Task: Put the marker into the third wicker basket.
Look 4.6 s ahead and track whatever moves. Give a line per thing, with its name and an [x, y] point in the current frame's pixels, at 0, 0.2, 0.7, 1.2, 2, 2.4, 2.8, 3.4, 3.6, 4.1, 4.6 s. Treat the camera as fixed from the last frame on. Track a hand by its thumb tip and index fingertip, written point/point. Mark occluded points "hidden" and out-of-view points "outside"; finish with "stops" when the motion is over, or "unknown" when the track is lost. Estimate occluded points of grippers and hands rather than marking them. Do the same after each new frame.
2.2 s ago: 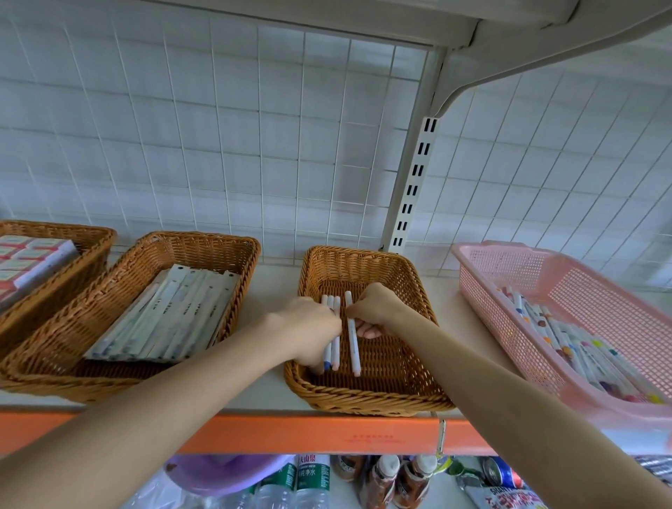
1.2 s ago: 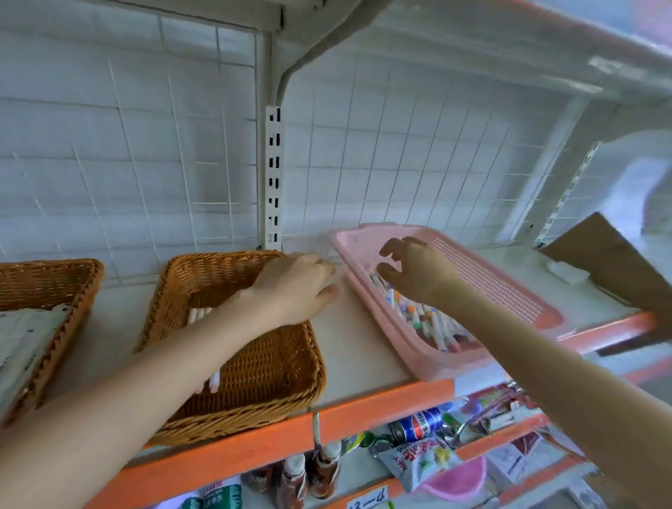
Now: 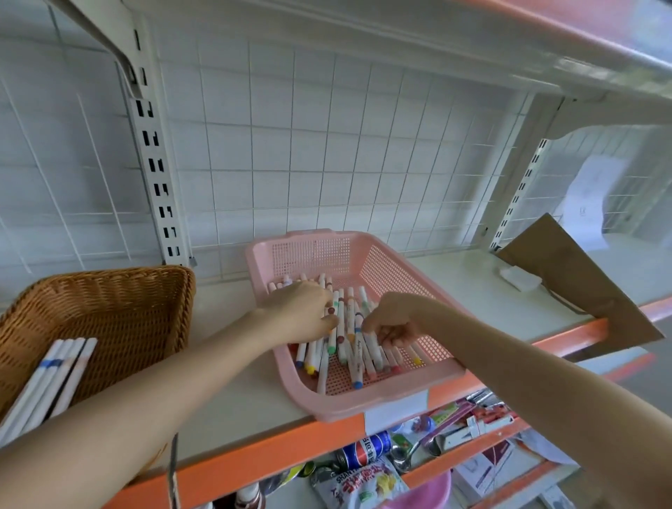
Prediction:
white marker with light green band: [373, 334] [401, 304] [410, 298] [336, 272] [92, 368] [92, 383] [80, 392] stops
white marker with blue band: hidden hidden [352, 359] [288, 272] outside outside [19, 366] [110, 395] [105, 407] [93, 382] [94, 387]
left hand: [337, 315]/[326, 308] [358, 316]/[337, 317] [364, 342]/[356, 342] [302, 271]/[296, 268] outside outside [37, 352]/[19, 354] [107, 375]/[123, 324] [114, 374]/[127, 340] [89, 430]/[124, 375] [140, 358]/[160, 316]
right hand: [367, 336]/[377, 334] [397, 309]/[402, 317] [407, 302]/[411, 310] [333, 267]/[335, 266] [92, 363]/[99, 369] [91, 382]/[101, 381] [95, 340]/[103, 333] [116, 370]/[141, 337] [119, 370]/[144, 339] [120, 369]/[144, 343] [185, 312]/[199, 279]

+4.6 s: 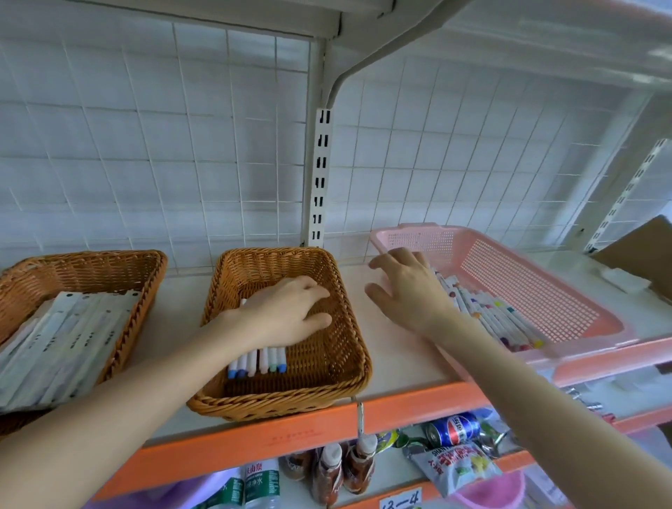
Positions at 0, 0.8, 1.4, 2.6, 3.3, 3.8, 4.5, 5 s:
white marker with orange band: hidden hidden [494, 283] [518, 248] [307, 302] [291, 335] [291, 347] [291, 347]
white marker with brown band: hidden hidden hidden [468, 241] [256, 290] [256, 311] [297, 326] [297, 331]
left hand: [335, 312]/[335, 283] [469, 281]/[454, 292] [462, 292]/[445, 297] [475, 258]/[472, 257] [268, 304]/[263, 304] [262, 322]/[261, 323] [300, 331]/[293, 331] [311, 337]/[296, 333]
right hand: [366, 279]/[368, 255] [479, 293]/[499, 304] [501, 299]/[504, 298] [511, 256]/[521, 264] [308, 297]/[307, 311] [293, 325]/[296, 331] [328, 315]/[326, 311] [329, 316]/[327, 311]

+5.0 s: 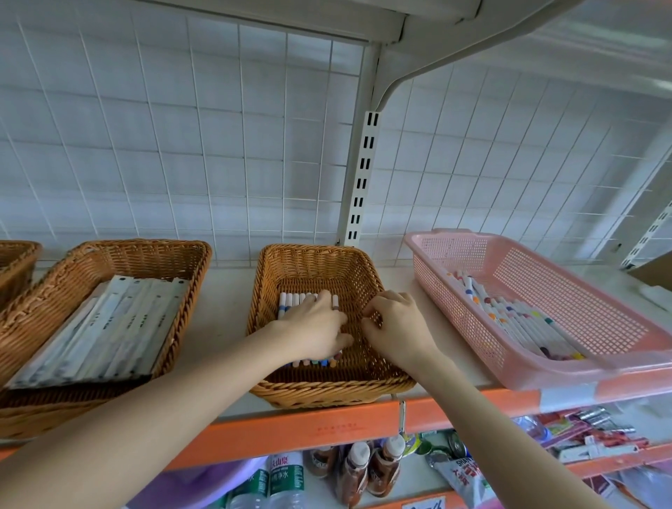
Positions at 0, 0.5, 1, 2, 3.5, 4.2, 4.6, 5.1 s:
white marker with reddish-brown band: hidden hidden hidden hidden [555, 265] [358, 298] [343, 326] [345, 335]
white marker with purple band: hidden hidden hidden hidden [500, 256] [311, 288] [305, 309] [324, 306]
left hand: [351, 334]/[334, 329] [342, 362]/[345, 316] [387, 305]/[385, 269] [497, 288]/[481, 281] [510, 243]/[506, 248] [318, 274]/[317, 283] [312, 291]/[309, 300] [330, 288]/[327, 295]
right hand: [369, 314]/[365, 309] [367, 314]/[364, 311] [420, 283]/[419, 259] [483, 290]/[498, 302] [548, 290]/[556, 285] [357, 299]/[359, 300] [343, 318]/[345, 320] [365, 309]/[359, 298]

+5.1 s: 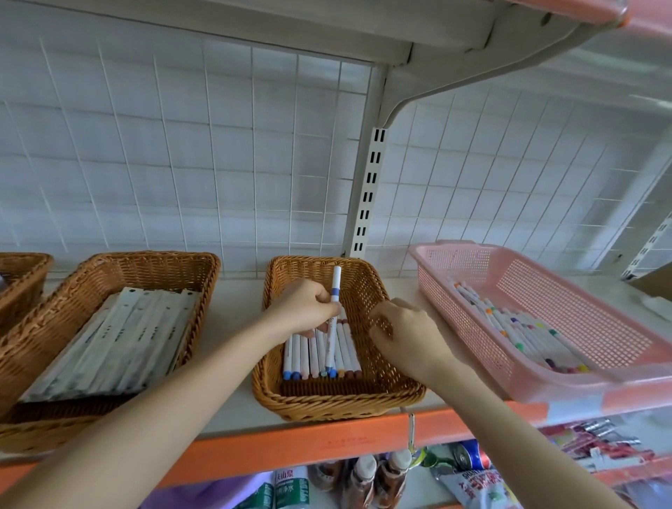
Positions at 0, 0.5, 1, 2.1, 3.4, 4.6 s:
white marker with purple band: [333, 318] [362, 332] [357, 337] [358, 343] stops
white marker with yellow band: hidden hidden hidden hidden [611, 313] outside
left hand: [339, 300]/[336, 308] [363, 322]/[355, 319] [377, 362]/[366, 331] [438, 297]/[431, 283] [512, 310]/[496, 306] [563, 331]/[557, 330]
right hand: [374, 322]/[368, 310] [383, 336]/[379, 322] [382, 337]/[378, 323] [497, 279]/[493, 259] [544, 329]/[563, 331] [608, 296]/[612, 308]

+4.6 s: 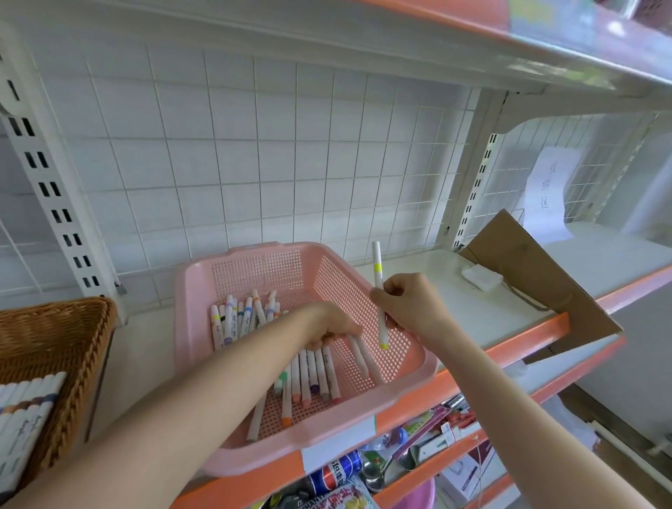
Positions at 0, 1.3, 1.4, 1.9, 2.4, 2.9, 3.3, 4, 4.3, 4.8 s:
white marker with yellow band: [380, 295] [30, 413] [35, 418] [35, 449] stops
white marker with grey band: [357, 355] outside outside outside [52, 420] [50, 427] [43, 436] stops
left hand: [357, 334]/[343, 338] outside outside outside [67, 398]/[55, 403] [50, 463]/[78, 400] [49, 475]/[79, 385] [150, 337]/[167, 296] [288, 327]/[281, 319] [281, 345]/[263, 351]
right hand: [374, 294]/[380, 306] [47, 402]/[27, 410] [52, 406]/[34, 415] [5, 400]/[16, 394] [32, 447]/[45, 427] [46, 444]/[52, 433] [42, 443]/[48, 430] [259, 325]/[267, 295] [352, 315]/[356, 314] [352, 355]/[347, 332]

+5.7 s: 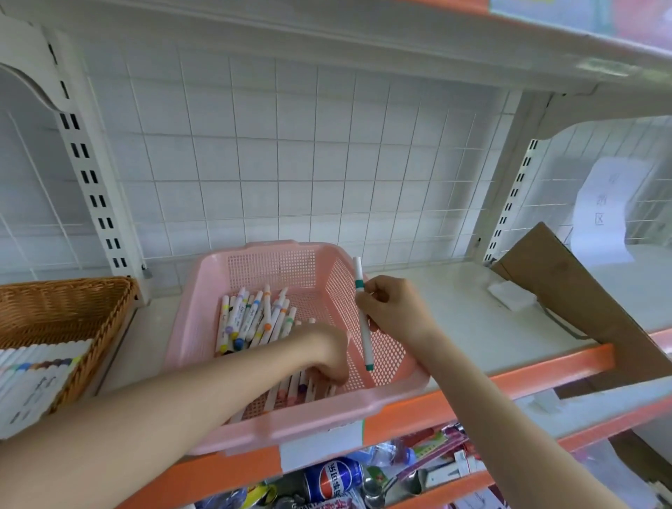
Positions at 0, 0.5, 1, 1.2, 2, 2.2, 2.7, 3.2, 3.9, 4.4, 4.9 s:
white marker with teal band: [363, 314] [318, 297] [39, 312] outside outside outside outside stops
white marker with pink band: hidden [255, 299] outside outside outside outside outside outside outside stops
left hand: [336, 373]/[327, 368] [263, 303]/[263, 310] outside outside outside outside outside outside outside [153, 311]/[170, 288] [268, 317]/[266, 301]
right hand: [360, 293]/[361, 304] [318, 283]/[306, 283] [43, 291]/[36, 302] outside outside outside outside outside outside [245, 303]/[256, 285] [307, 361]/[326, 367]

